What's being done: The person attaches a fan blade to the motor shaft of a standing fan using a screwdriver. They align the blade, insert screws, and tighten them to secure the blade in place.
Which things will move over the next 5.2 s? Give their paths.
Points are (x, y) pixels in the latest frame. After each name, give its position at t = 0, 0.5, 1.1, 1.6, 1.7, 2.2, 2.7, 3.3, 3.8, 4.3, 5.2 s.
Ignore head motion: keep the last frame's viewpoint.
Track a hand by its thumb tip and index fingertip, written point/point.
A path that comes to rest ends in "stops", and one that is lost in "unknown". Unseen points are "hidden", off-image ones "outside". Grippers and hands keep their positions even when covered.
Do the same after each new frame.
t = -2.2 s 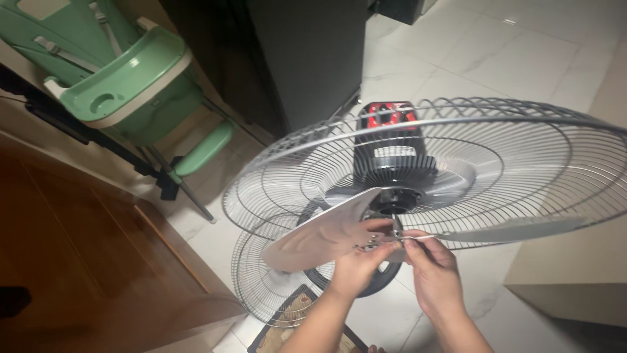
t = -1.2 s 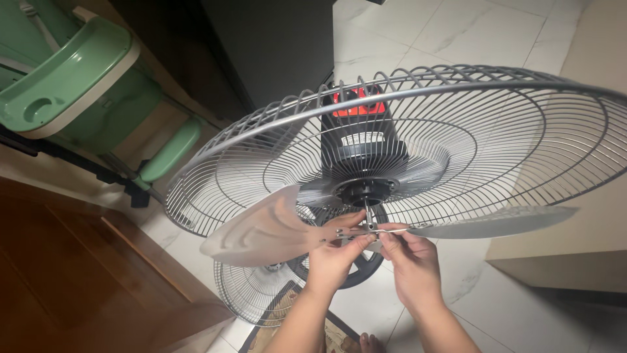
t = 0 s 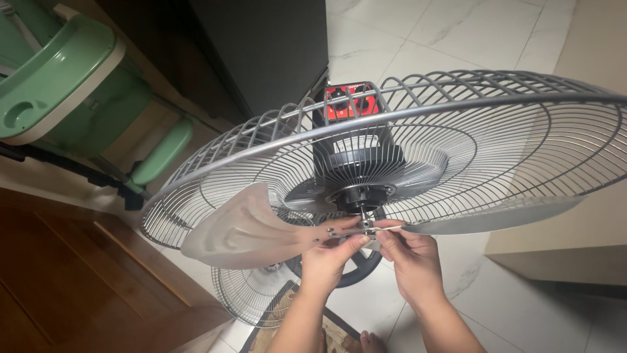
small metal screw: hidden hidden hidden hidden hidden hidden (409, 289) (410, 294) (415, 295) (418, 288) (408, 261)
right hand: (383, 233)/(377, 226) (384, 232)/(378, 224) (420, 287)/(402, 274) (427, 300)/(419, 292) (427, 301)/(419, 293) (421, 299)/(410, 286) (422, 298)/(409, 282) (422, 296)/(414, 281) (428, 298)/(419, 282) (431, 294)/(422, 279) (420, 270)/(414, 256)

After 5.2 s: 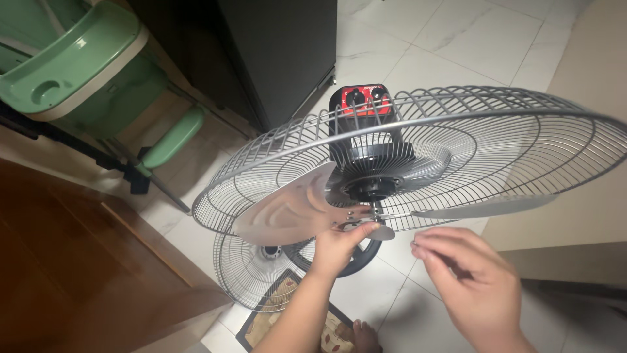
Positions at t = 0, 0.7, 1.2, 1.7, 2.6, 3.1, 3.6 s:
right hand: (423, 252)/(419, 240) (417, 258)/(409, 245) (414, 252)/(412, 240) (404, 204)/(399, 195) (387, 199)/(382, 199) stops

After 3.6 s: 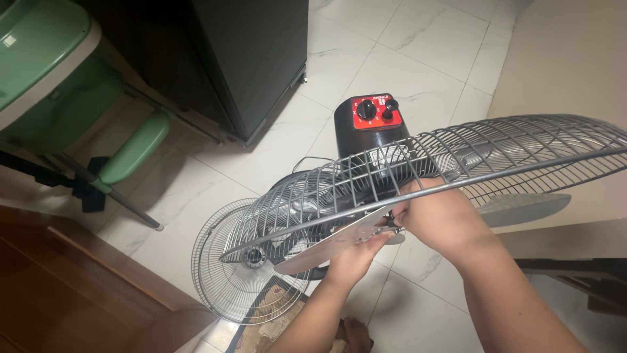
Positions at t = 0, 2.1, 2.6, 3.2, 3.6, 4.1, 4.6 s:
red and black screwdriver: hidden hidden (605, 216) (536, 205) stops
right hand: (405, 217)/(402, 216) outside outside (587, 215)/(596, 157) (577, 213)/(580, 161) (577, 217)/(575, 163) (584, 217)/(590, 164)

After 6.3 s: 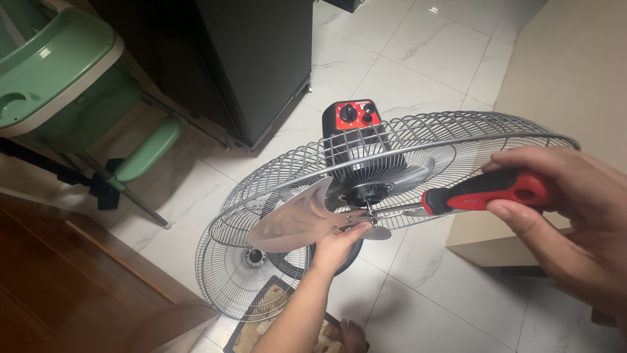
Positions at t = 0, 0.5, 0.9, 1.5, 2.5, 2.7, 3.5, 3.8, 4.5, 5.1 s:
red and black screwdriver: (468, 195) (441, 196) (427, 198) (451, 197) (447, 197) (445, 208) (449, 197) (445, 192) (446, 201) (445, 195)
right hand: (498, 201)/(500, 156) (450, 211)/(443, 153) (443, 223)/(420, 164) (464, 221)/(469, 155) (457, 223)/(486, 177) (458, 233)/(444, 185) (475, 220)/(459, 179) (458, 214)/(467, 166) (471, 226)/(444, 187) (460, 219)/(465, 156)

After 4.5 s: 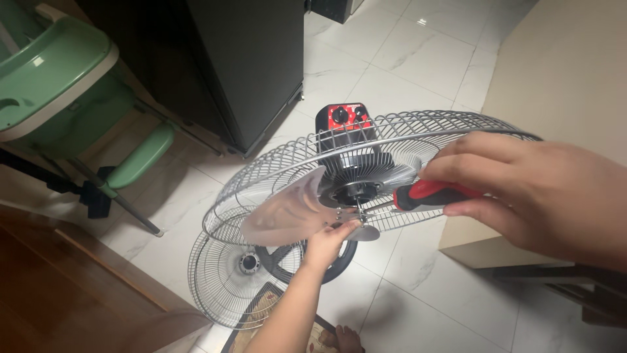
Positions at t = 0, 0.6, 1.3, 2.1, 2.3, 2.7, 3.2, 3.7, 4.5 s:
left hand: (353, 228)/(357, 218) (351, 225)/(352, 214) (355, 223)/(359, 220) (364, 226)/(357, 211) stops
right hand: (451, 218)/(426, 182) (441, 212)/(445, 153) (436, 215)/(447, 153) (445, 225)/(426, 162) (443, 210)/(452, 153) (459, 221)/(433, 173) (474, 221)/(444, 192) (468, 221)/(426, 165) (449, 212)/(457, 170)

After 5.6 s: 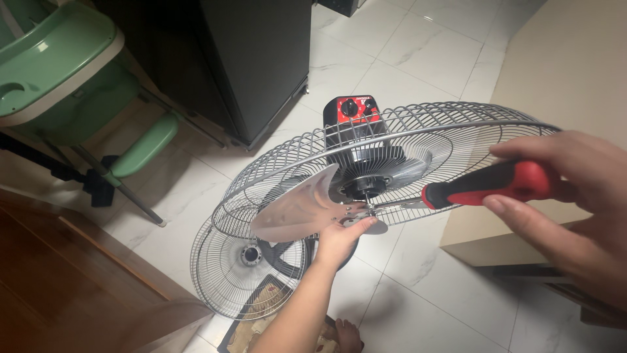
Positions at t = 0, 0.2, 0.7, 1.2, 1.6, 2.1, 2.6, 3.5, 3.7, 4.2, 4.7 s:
metal fan blade: (368, 213) (367, 213) (372, 208) (372, 208) (372, 208) (370, 199) (360, 214) (361, 227) (364, 235) (405, 275) (407, 279)
red and black screwdriver: (472, 188) (485, 186) (522, 245) (566, 271) (502, 265) (397, 236) (374, 239) (376, 248) (380, 255) (419, 298) (422, 303)
left hand: (372, 221)/(366, 208) (373, 224)/(366, 212) (365, 260)/(387, 258) (373, 253)/(384, 256) (335, 233)/(342, 238) (364, 218)/(352, 206) (355, 226)/(348, 231) (357, 238)/(353, 226) (359, 248)/(355, 234) (341, 237)/(346, 231) (353, 212)/(365, 213)
right hand: (493, 198)/(499, 146) (515, 199)/(523, 145) (564, 263)/(573, 206) (601, 290)/(618, 227) (477, 256)/(486, 234) (383, 216)/(382, 194) (364, 223)/(365, 213) (365, 237)/(370, 230) (369, 245)/(374, 239) (412, 284)/(414, 274) (411, 287)/(412, 279)

